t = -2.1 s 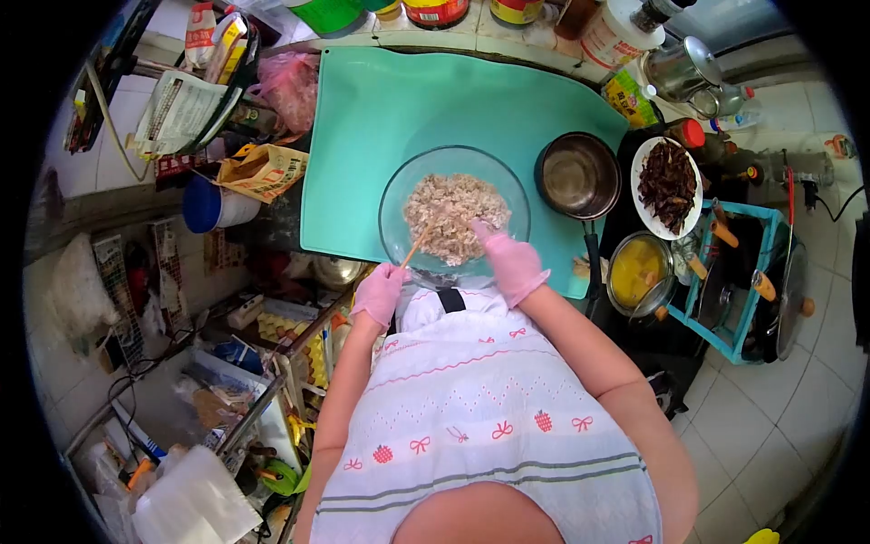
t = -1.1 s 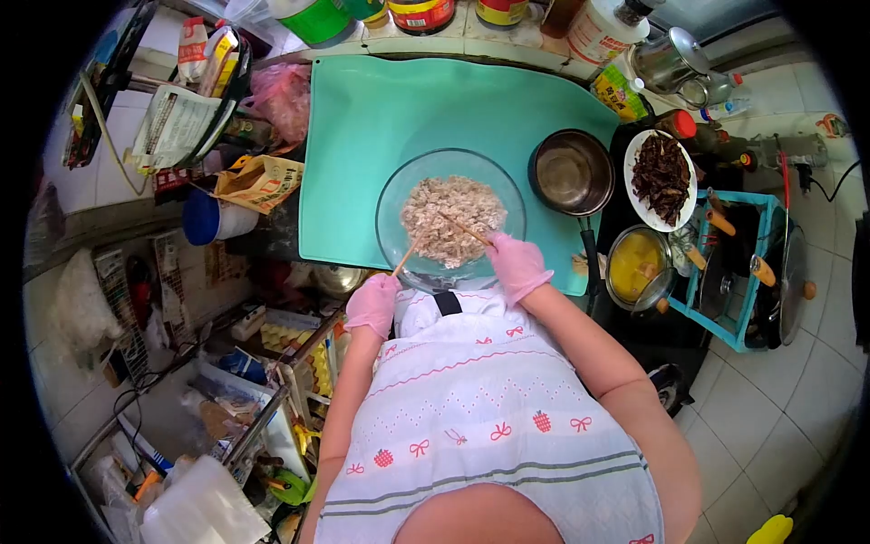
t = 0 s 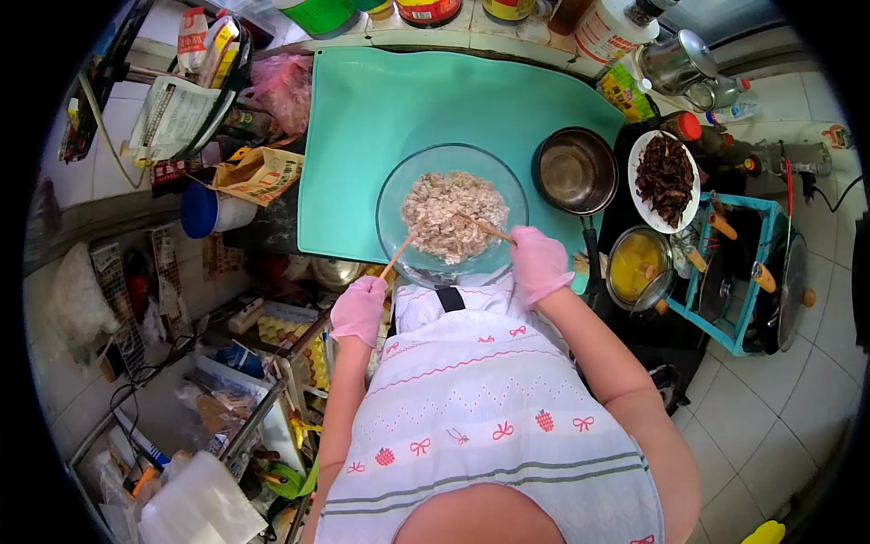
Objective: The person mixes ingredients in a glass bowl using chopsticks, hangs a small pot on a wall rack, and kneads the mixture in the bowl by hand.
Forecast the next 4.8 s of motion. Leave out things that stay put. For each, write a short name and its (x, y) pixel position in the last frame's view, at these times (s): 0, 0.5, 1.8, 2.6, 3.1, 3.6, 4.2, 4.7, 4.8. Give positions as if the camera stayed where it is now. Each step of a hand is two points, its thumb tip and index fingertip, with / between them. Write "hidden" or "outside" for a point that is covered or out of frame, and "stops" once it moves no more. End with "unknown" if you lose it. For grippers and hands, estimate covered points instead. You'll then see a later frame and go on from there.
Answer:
light wooden chopstick: (398, 254) (397, 250) (404, 221) (422, 246) (371, 253) (314, 172) (324, 185) stops
darker wooden chopstick: (492, 231) (517, 230) (417, 238) (435, 255) (385, 261) (336, 177) (334, 186) stops
left hand: (380, 282)/(379, 288) (375, 281)/(386, 285) (379, 297)/(381, 286) (396, 308)/(410, 325) (361, 301)/(369, 302) (307, 210)/(296, 190) (317, 228)/(302, 197) (409, 273)/(420, 264) (463, 302)/(471, 295)
right hand: (519, 244)/(516, 241) (542, 248)/(545, 251) (429, 205)/(422, 214) (422, 247)/(407, 245) (506, 173)/(491, 173) (451, 246)/(443, 198) (428, 251)/(442, 194) (504, 219)/(453, 208) (505, 224)/(463, 203)

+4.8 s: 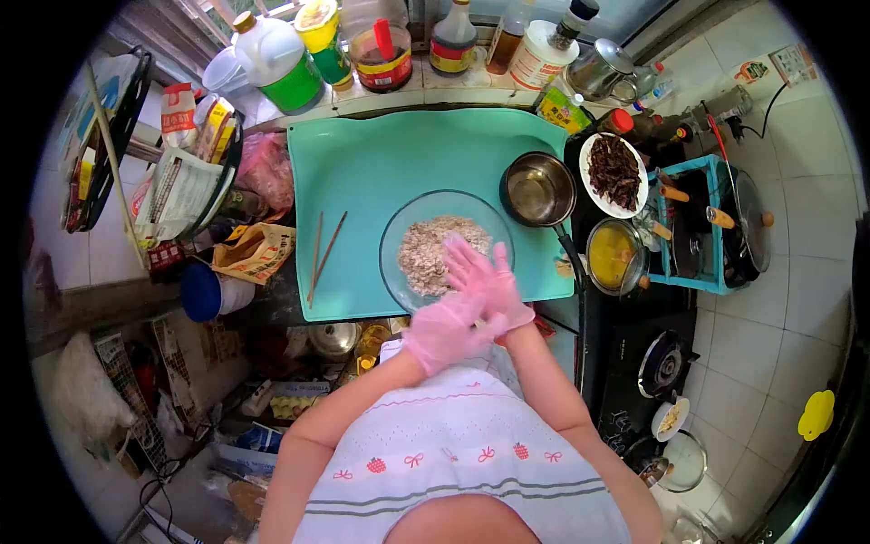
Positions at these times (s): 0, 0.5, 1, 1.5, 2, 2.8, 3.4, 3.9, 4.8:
small metal pot with black handle: (538, 189) (538, 189) (538, 189) (554, 203) (579, 429) outside outside outside outside
left hand: (484, 316)/(488, 308) (502, 308)/(505, 300) (416, 297)/(415, 294) (453, 290)/(448, 286) (603, 416)/(599, 389) outside outside outside outside
right hand: (500, 243)/(458, 237) (462, 261)/(457, 271) (566, 240)/(577, 215) (562, 255)/(609, 237) (603, 491)/(624, 467) outside outside outside outside

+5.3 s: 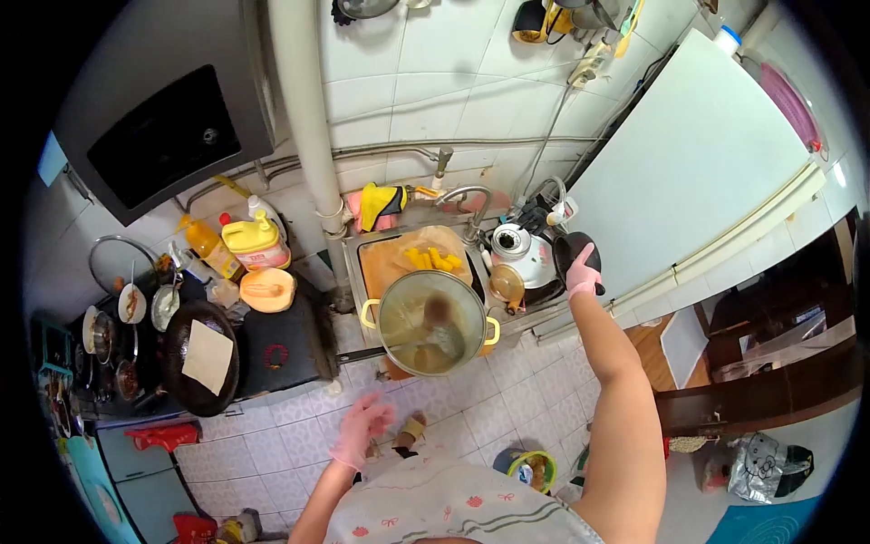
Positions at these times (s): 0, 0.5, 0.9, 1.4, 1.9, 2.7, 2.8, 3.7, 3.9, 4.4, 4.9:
small metal pot with black handle: (575, 258) (579, 279) (510, 296) (558, 277) (481, 361) outside outside outside outside outside hidden
left hand: (379, 408)/(380, 396) (371, 415)/(377, 409) (453, 413)/(453, 392) (381, 374)/(383, 325) (365, 354)/(392, 299) (313, 245)/(315, 220) (308, 248)/(307, 226) (260, 316)/(252, 292) (215, 364)/(216, 340) (134, 479)/(130, 478) (113, 492)/(111, 490)
right hand: (583, 279)/(585, 259) (579, 296)/(596, 286) (547, 367)/(498, 362) (492, 388)/(461, 362) (384, 392)/(444, 344) outside unknown

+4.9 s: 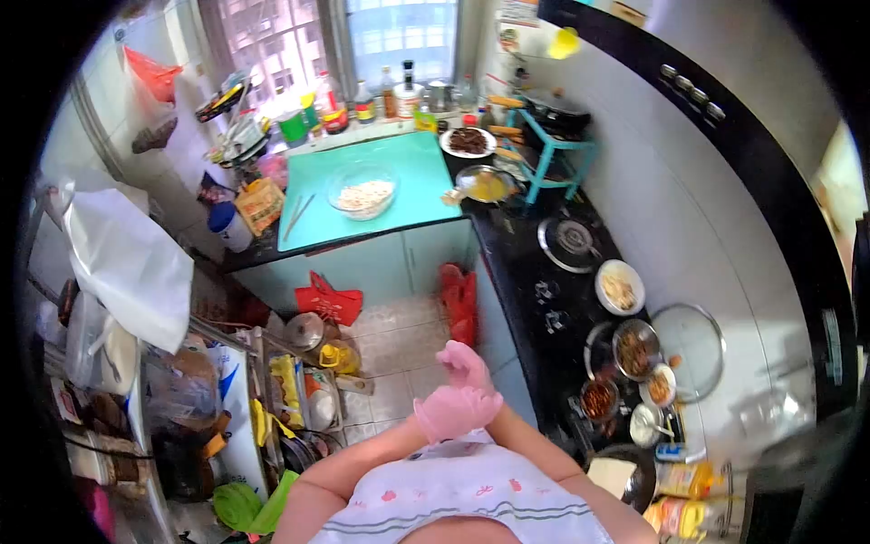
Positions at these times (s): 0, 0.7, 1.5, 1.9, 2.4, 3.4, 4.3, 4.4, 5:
left hand: (485, 410)/(487, 404) (335, 201)/(331, 215) (334, 195)/(326, 203) stops
right hand: (460, 343)/(444, 349) (372, 195)/(378, 196) (355, 201)/(362, 208) (353, 206)/(358, 209) (348, 206)/(352, 212) (366, 199)/(372, 203) (357, 198)/(365, 203) (354, 194)/(363, 200) (346, 195)/(353, 200)

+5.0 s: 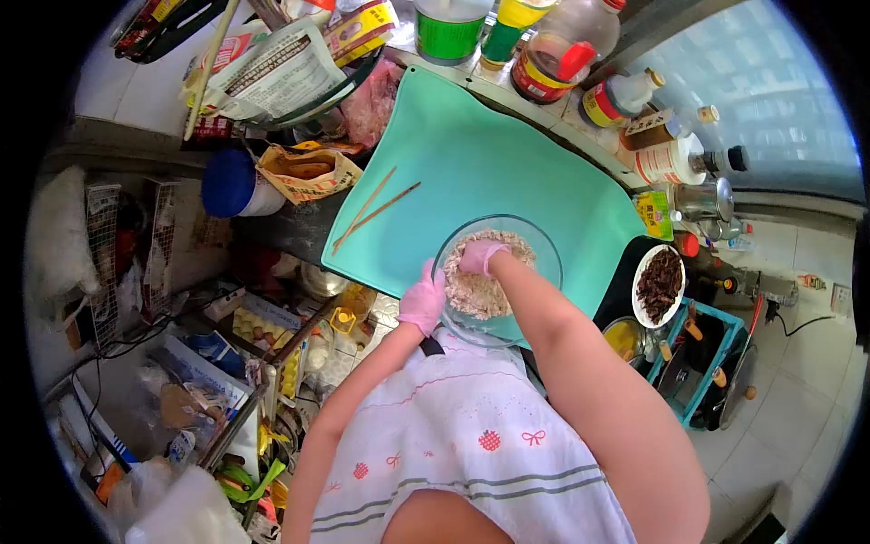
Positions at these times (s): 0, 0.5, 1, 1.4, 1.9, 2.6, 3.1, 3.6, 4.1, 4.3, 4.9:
right hand: (466, 264)/(472, 263) (468, 307)/(472, 307) (464, 305)/(468, 308) (490, 303)/(494, 298) (496, 256)/(503, 246) (464, 241)/(465, 243) (482, 294)/(485, 289) (464, 294)/(470, 293) (498, 275)/(508, 260) (493, 280)/(502, 262) (492, 295)/(496, 287)

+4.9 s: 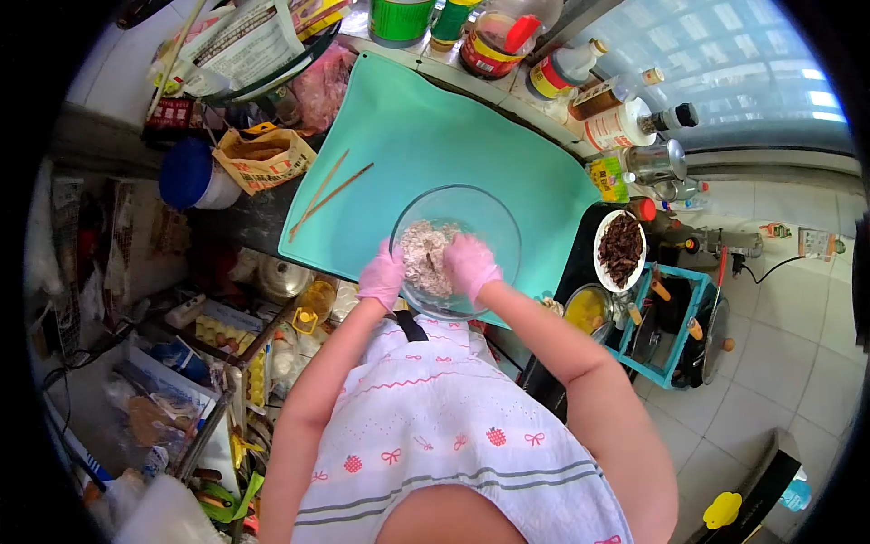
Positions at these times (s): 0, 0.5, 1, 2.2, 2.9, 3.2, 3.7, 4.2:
right hand: (452, 265)/(456, 258) (437, 273)/(443, 272) (459, 274)/(464, 277) (468, 248)/(471, 249) (456, 265)/(463, 261) (427, 269)/(436, 270) (440, 278)/(446, 273) (443, 279)/(444, 273)

